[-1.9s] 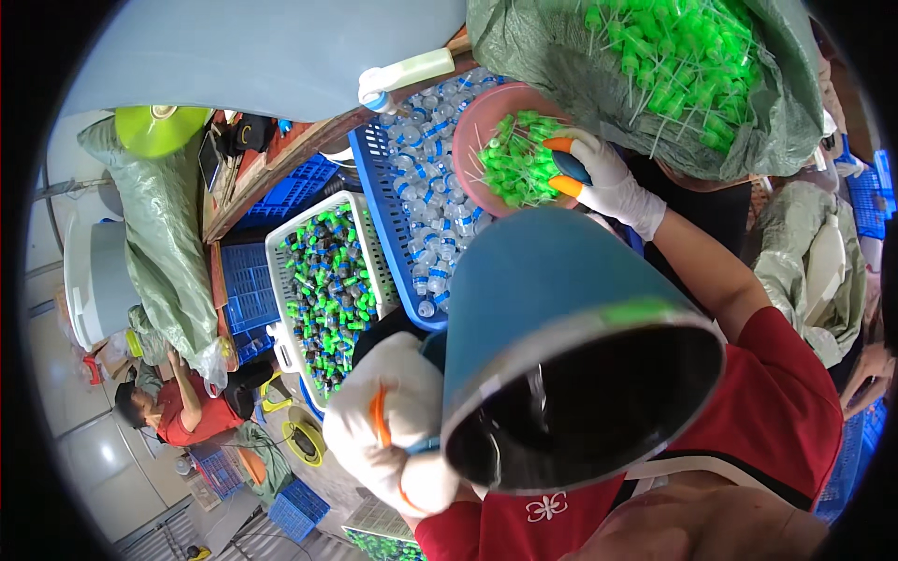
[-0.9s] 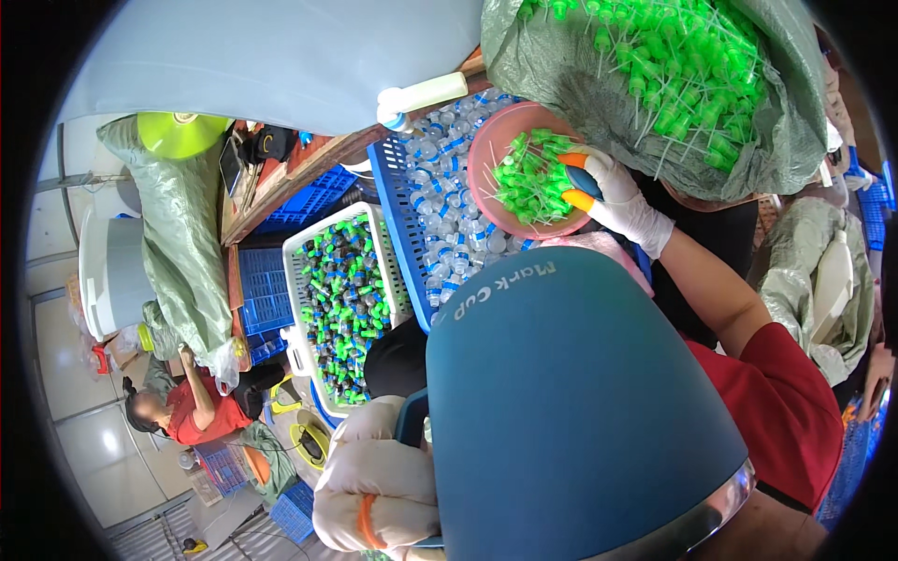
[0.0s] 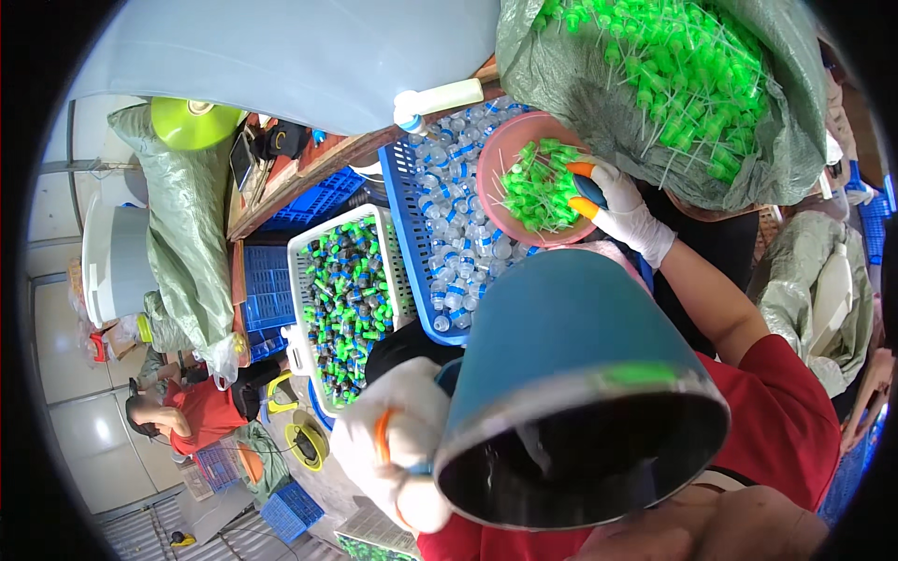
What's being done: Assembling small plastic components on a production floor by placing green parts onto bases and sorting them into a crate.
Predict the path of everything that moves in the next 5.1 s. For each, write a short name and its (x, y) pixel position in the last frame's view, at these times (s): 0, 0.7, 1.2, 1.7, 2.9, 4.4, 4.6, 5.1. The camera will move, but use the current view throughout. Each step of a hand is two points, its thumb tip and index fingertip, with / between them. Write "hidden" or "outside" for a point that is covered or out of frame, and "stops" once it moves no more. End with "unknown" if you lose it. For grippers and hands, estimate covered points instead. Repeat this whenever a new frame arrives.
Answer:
teal metal mug: (578, 390) (526, 314) (517, 303) (520, 363) (573, 413) (415, 285) (430, 317) (463, 372)
round teal mug lid: (588, 189) (585, 192) (583, 191) (581, 192) (584, 191) (482, 275) (424, 304) (448, 359)
left hand: (404, 417)/(381, 401) (456, 336)/(424, 327) (450, 337)/(421, 332) (401, 415)/(352, 410) (410, 501)/(363, 491) (445, 312)/(441, 302) (471, 299)/(462, 294) (483, 304)/(470, 309)
right hand: (575, 202)/(573, 166) (572, 202)/(571, 167) (571, 204)/(572, 167) (569, 205)/(570, 167) (569, 204)/(571, 168) (529, 349)/(478, 229) (509, 336)/(452, 262) (520, 238)/(490, 207)

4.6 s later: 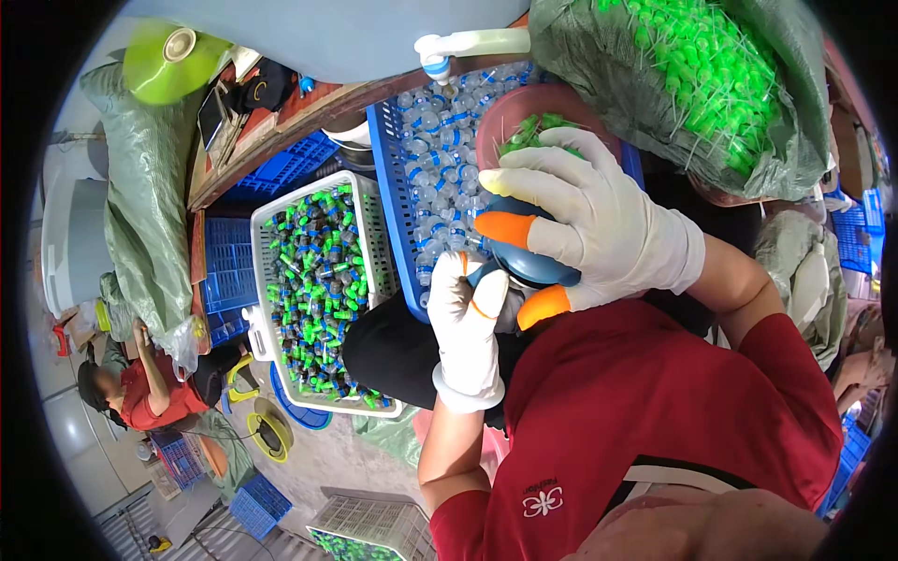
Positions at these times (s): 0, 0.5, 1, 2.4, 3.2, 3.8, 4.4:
teal metal mug: (522, 278) (544, 306) (561, 324) (175, 180) (187, 157) stops
round teal mug lid: (533, 257) (561, 271) (574, 289) (159, 181) (170, 154) stops
left hand: (497, 269)/(484, 264) (509, 276)/(492, 281) (518, 285)/(511, 288) (174, 203)/(179, 198) (306, 150)/(302, 153) (427, 184)/(413, 172) (473, 162)/(456, 141)
right hand: (541, 311)/(493, 222) (561, 203)/(522, 168) (564, 224)/(533, 200) (616, 195)/(615, 163) (599, 196)/(602, 164) (521, 161)/(514, 161) (544, 156)/(545, 139)

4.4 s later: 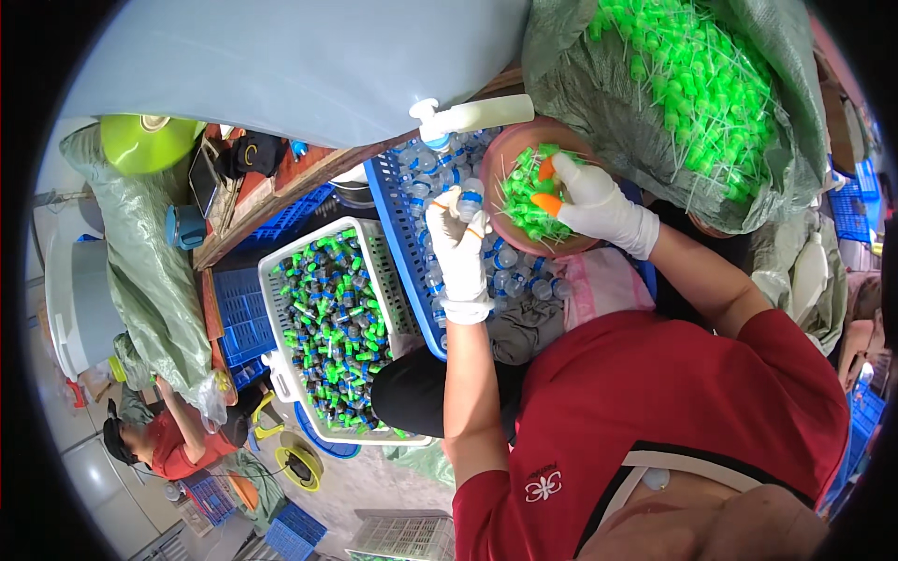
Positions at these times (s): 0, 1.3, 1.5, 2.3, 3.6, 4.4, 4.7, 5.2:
small clear bottle with blue label: (470, 199) (457, 160) (458, 160) (516, 197) (534, 250) (530, 266) (537, 280) hidden
green spray cap with tube: (550, 187) (542, 138) (543, 137) (533, 182) (544, 240) (548, 254) (556, 270) hidden
left hand: (478, 212)/(459, 191) (475, 170)/(445, 145) (473, 171)/(444, 145) (533, 207)/(516, 176) (540, 253)/(527, 227) (546, 275)/(534, 249) (542, 280)/(527, 261) (456, 233)/(447, 225)
right hand: (547, 197)/(546, 179) (543, 146)/(523, 119) (543, 145)/(523, 119) (535, 188)/(527, 175) (547, 233)/(538, 228) (558, 270)/(551, 249) (545, 267)/(541, 261) (540, 199)/(534, 183)

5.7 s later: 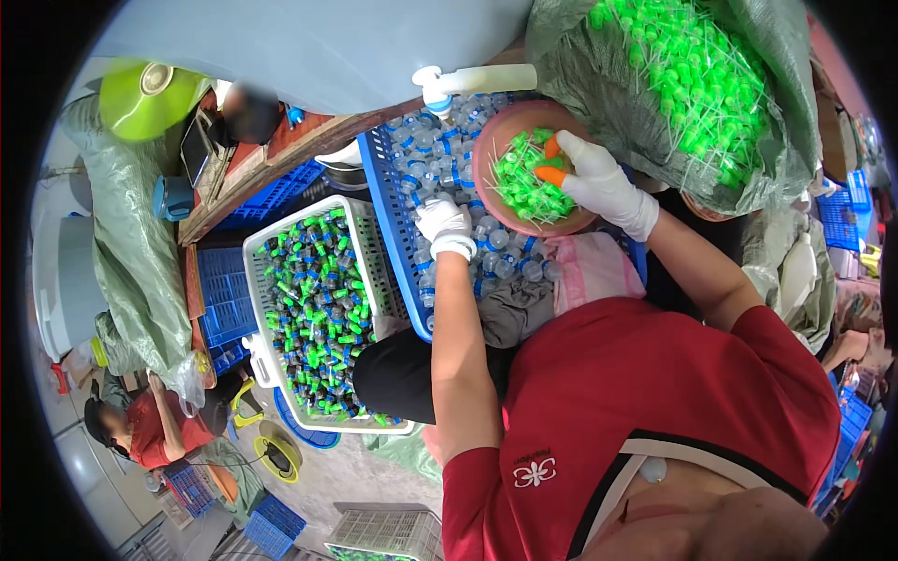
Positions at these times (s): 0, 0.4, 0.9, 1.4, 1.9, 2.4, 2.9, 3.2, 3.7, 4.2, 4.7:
small clear bottle with blue label: hidden (451, 150) (455, 132) (455, 132) (491, 159) (534, 186) (533, 224) (535, 227) (535, 235) hidden hidden
green spray cap with tube: (556, 163) (566, 133) (540, 105) (541, 109) (530, 137) (554, 163) (553, 200) (556, 212) (556, 222) hidden hidden
left hand: (460, 202)/(443, 196) (461, 156)/(442, 134) (474, 138)/(449, 119) (470, 140)/(447, 120) (502, 171)/(485, 143) (537, 195)/(521, 164) (540, 227)/(525, 201) (540, 235)/(539, 213) (546, 245)/(539, 221) (414, 257)/(388, 242) (474, 189)/(452, 163)
right hand: (549, 173)/(551, 156) (553, 141)/(550, 119) (540, 115)/(524, 90) (538, 116)/(523, 94) (535, 149)/(526, 123) (547, 174)/(538, 159) (554, 210)/(543, 199) (556, 225)/(547, 215) (558, 232)/(547, 218) (542, 174)/(534, 159) (542, 166)/(534, 150)

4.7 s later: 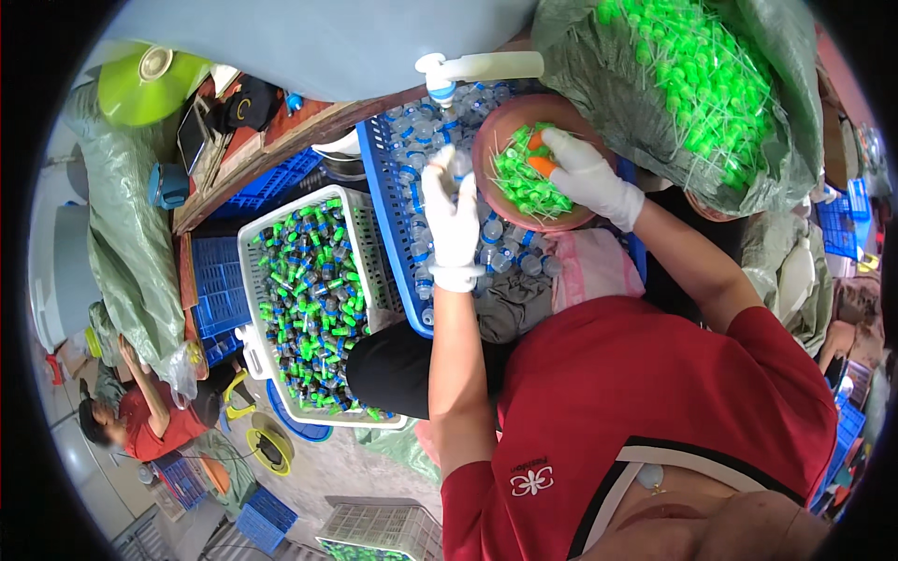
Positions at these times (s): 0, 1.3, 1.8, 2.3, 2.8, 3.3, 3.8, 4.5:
small clear bottle with blue label: (457, 165) (451, 122) (499, 162) (523, 199) (534, 243) hidden hidden hidden
green spray cap with tube: (542, 153) (540, 94) (526, 144) (540, 180) (552, 224) hidden hidden hidden
small clear bottle with blue label: hidden hidden hidden hidden hidden hidden (443, 141) (447, 123)
green spray cap with tube: hidden hidden hidden hidden hidden hidden (551, 145) (532, 100)
left hand: (470, 183)/(449, 156) (464, 135)/(439, 111) (512, 179)/(495, 146) (534, 205)/(522, 176) (539, 248)/(527, 224) (445, 249)/(455, 230) (455, 158)/(431, 132) (462, 136)/(440, 107)
right hand: (541, 161)/(533, 144) (542, 103)/(522, 73) (529, 152)/(523, 133) (546, 191)/(532, 178) (551, 232)/(539, 216) (559, 167)/(548, 160) (559, 155)/(548, 140) (543, 98)/(521, 75)

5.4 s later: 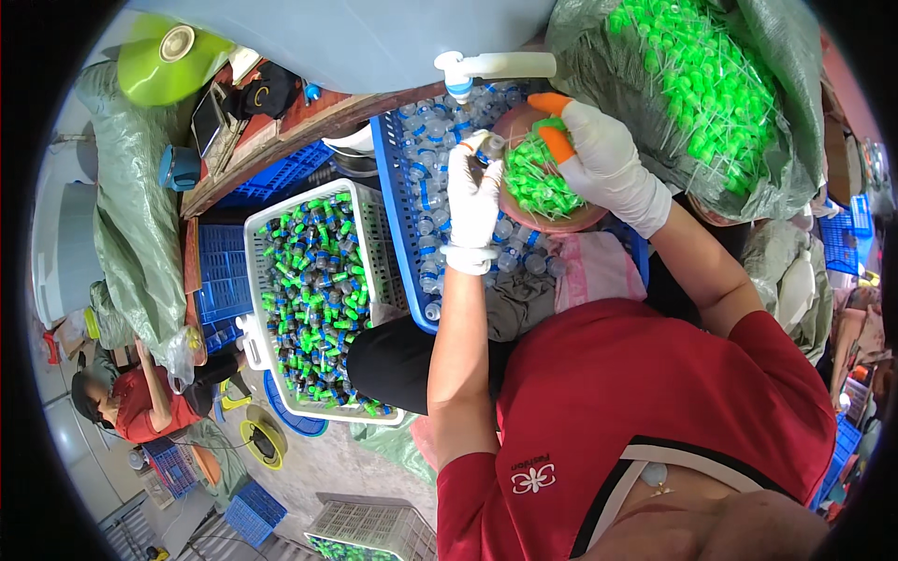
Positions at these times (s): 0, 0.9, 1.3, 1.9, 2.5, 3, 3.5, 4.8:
small clear bottle with blue label: (490, 149) (515, 203) (529, 238) hidden hidden hidden hidden hidden
green spray cap with tube: (550, 126) (534, 186) (547, 230) hidden hidden hidden hidden hidden
small clear bottle with blue label: hidden hidden hidden hidden (459, 129) (463, 118) (465, 118) (551, 206)
green spray cap with tube: hidden hidden hidden hidden (567, 144) (556, 101) (557, 99) (569, 197)
left hand: (497, 164)/(483, 134) (526, 209)/(512, 183) (539, 245)/(537, 221) (423, 236)/(413, 216) (468, 138)/(449, 113) (478, 128)/(457, 102) (478, 129)/(458, 104) (551, 213)/(548, 188)
right hand: (549, 134)/(540, 102) (540, 200)/(532, 184) (552, 239)/(551, 223) (557, 170)/(551, 155) (548, 153)/(554, 125) (544, 107)/(535, 80) (542, 105)/(534, 78) (568, 198)/(558, 190)

